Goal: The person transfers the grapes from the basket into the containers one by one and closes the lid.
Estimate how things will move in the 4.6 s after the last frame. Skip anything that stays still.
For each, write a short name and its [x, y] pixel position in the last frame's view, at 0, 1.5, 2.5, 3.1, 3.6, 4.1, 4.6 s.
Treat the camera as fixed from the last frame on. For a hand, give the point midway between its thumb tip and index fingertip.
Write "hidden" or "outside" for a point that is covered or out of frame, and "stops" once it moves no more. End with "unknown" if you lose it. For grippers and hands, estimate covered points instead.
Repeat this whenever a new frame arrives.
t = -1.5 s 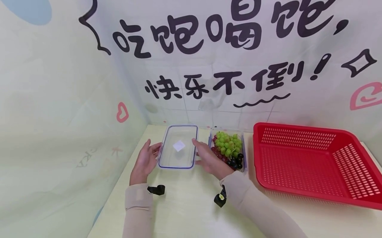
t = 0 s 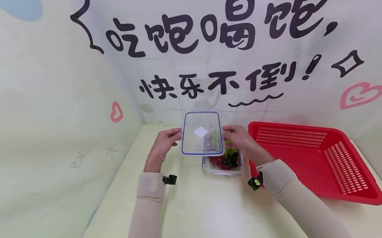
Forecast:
clear plastic lid with blue trim: [202, 133] [218, 117] [226, 123] [227, 132] [225, 137] [223, 143] [223, 145]
left hand: [177, 131] [190, 122] [198, 125] [201, 129] [201, 133] [200, 142] [202, 136]
right hand: [216, 130] [232, 122] [238, 127] [240, 128] [235, 133] [231, 137] [231, 140]

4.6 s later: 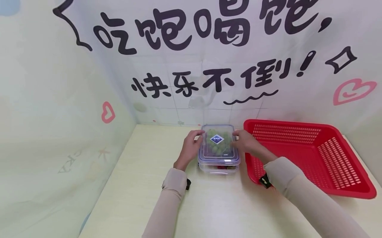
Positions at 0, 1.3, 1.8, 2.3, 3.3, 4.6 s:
left hand: [198, 135] [199, 136] [199, 137] [199, 137] [192, 139] [199, 144]
right hand: [226, 138] [226, 144] [226, 143] [227, 143] [233, 146] [229, 146]

